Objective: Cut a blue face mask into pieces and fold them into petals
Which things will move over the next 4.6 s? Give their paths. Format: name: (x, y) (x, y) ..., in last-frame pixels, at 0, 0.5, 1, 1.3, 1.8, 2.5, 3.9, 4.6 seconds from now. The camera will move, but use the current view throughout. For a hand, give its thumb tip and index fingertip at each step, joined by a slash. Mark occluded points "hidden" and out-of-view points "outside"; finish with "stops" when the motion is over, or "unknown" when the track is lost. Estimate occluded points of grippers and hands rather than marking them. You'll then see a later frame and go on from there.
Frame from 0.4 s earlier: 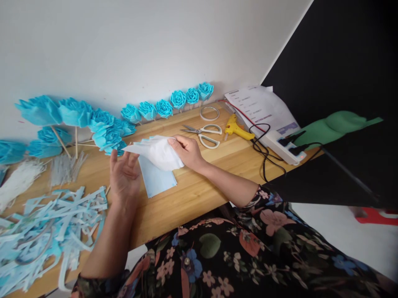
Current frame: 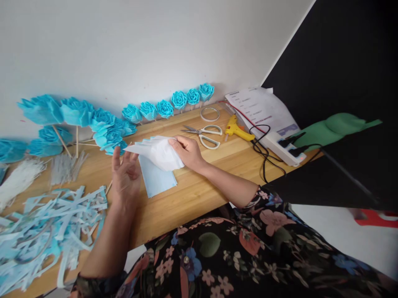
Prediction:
left hand: (138, 161)/(122, 147) (137, 164)/(124, 148) (137, 161)/(125, 147) (139, 161)/(123, 146) (141, 161)/(127, 148) (141, 161)/(128, 149) (139, 154)/(143, 144) (148, 156)/(147, 149)

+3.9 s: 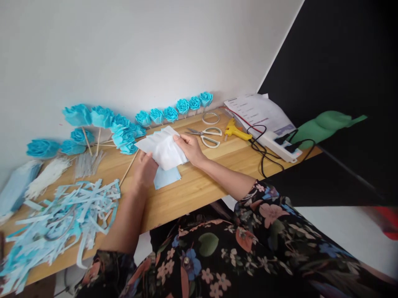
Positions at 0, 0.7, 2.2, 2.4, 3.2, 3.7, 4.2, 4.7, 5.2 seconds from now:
blue and white face mask piece: (162, 148) (162, 153) (170, 153) (170, 154) (164, 152) (162, 152) (170, 171) (165, 165) (172, 164)
left hand: (150, 147)/(152, 140) (157, 150)/(155, 146) (147, 147)/(158, 144) (163, 155)/(161, 158) (156, 152)/(154, 151) (154, 151)/(150, 151) (168, 162)/(165, 164) (162, 154)/(159, 158) (174, 160)/(170, 164)
right hand: (174, 136)/(181, 146) (171, 140)/(180, 148) (178, 143)/(174, 131) (177, 145)/(173, 133) (175, 150)/(170, 138) (174, 151)/(170, 137) (173, 156)/(171, 158) (171, 161)/(177, 160) (172, 151)/(177, 155)

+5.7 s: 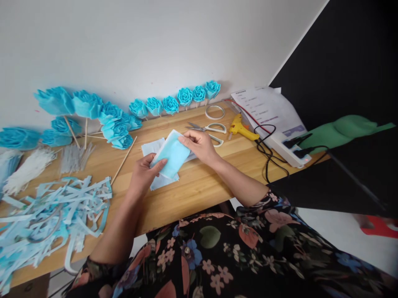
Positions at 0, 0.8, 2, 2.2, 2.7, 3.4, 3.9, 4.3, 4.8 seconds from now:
blue and white face mask piece: (172, 154) (170, 150) (176, 156) (175, 153) (176, 154) (176, 154) (174, 170) (173, 164) (175, 159)
left hand: (169, 161)/(163, 166) (160, 155)/(158, 155) (169, 158)/(166, 163) (162, 154)/(159, 158) (159, 154)/(158, 162) (157, 155)/(161, 154) (179, 169)/(173, 173) (173, 163)/(169, 172) (167, 158)/(166, 162)
right hand: (178, 138)/(183, 145) (180, 136)/(184, 142) (178, 139)/(190, 149) (182, 134)/(192, 145) (184, 133)/(193, 144) (181, 136)/(188, 145) (171, 152)/(174, 156) (175, 145)/(174, 151) (178, 139)/(186, 148)

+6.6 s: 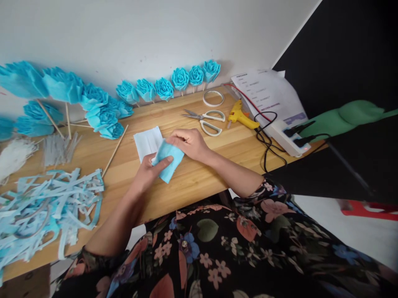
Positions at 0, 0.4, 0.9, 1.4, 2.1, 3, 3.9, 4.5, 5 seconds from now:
blue and white face mask piece: (169, 161) (153, 150) (156, 153) (168, 154) (166, 133) (162, 136) (153, 143) (163, 130) (160, 153)
right hand: (166, 138)/(170, 145) (161, 151)/(177, 155) (172, 127)/(173, 136) (167, 139)/(173, 144) (182, 117)/(186, 126) (179, 123)/(180, 127) (170, 130)/(173, 133) (184, 117)/(182, 122) (171, 132)/(173, 137)

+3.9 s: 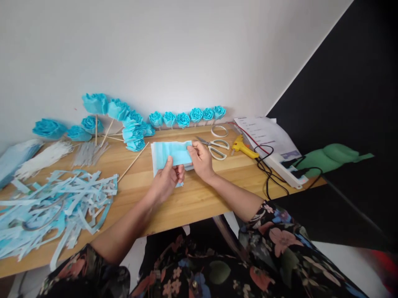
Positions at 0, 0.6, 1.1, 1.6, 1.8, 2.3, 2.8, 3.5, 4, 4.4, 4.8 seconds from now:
blue and white face mask piece: (172, 155) (182, 146) (176, 164) (176, 174) (166, 161) (163, 158) (181, 178) (181, 152) (183, 156) (182, 167) (181, 165)
left hand: (172, 154)/(182, 172) (168, 153)/(167, 159) (150, 141)/(167, 145) (180, 165)/(177, 168) (165, 151)/(164, 151) (159, 147)/(158, 153) (184, 165)/(179, 173) (171, 154)/(168, 160) (177, 158)/(174, 155) (184, 166)/(182, 170) (183, 163)/(180, 171)
right hand: (188, 146)/(188, 150) (200, 138)/(196, 143) (188, 147)/(188, 153) (177, 159)/(174, 155) (173, 162)/(170, 159) (165, 179)/(174, 183) (178, 160)/(179, 162) (195, 139)/(195, 143) (194, 140)/(193, 145) (185, 150)/(185, 154) (186, 147)/(184, 151)

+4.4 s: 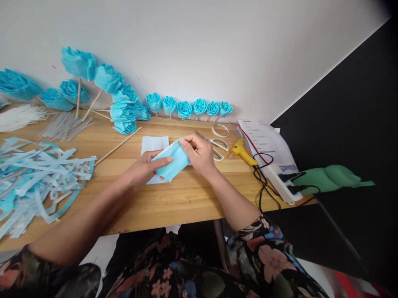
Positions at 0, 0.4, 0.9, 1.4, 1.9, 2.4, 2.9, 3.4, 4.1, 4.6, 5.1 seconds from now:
blue and white face mask piece: (173, 161) (172, 158) (172, 152) (174, 147) (174, 147) (172, 154) (170, 157) (172, 146) (172, 144) (168, 155) (167, 154)
left hand: (175, 160)/(172, 164) (175, 157)/(170, 165) (170, 150)/(168, 153) (160, 142)/(158, 147) (160, 140)/(157, 145) (173, 153)/(169, 149) (175, 161)/(169, 161) (168, 150)/(164, 152) (159, 142)/(156, 144) (175, 159)/(175, 148) (172, 155)/(170, 151)
right hand: (180, 141)/(179, 146) (182, 138)/(178, 143) (184, 136)/(188, 147) (191, 131)/(193, 143) (191, 132)/(193, 143) (184, 136)/(185, 146) (177, 142)/(176, 148) (187, 133)/(197, 147) (188, 133)/(198, 147) (176, 142)/(184, 153) (183, 139)/(177, 146)

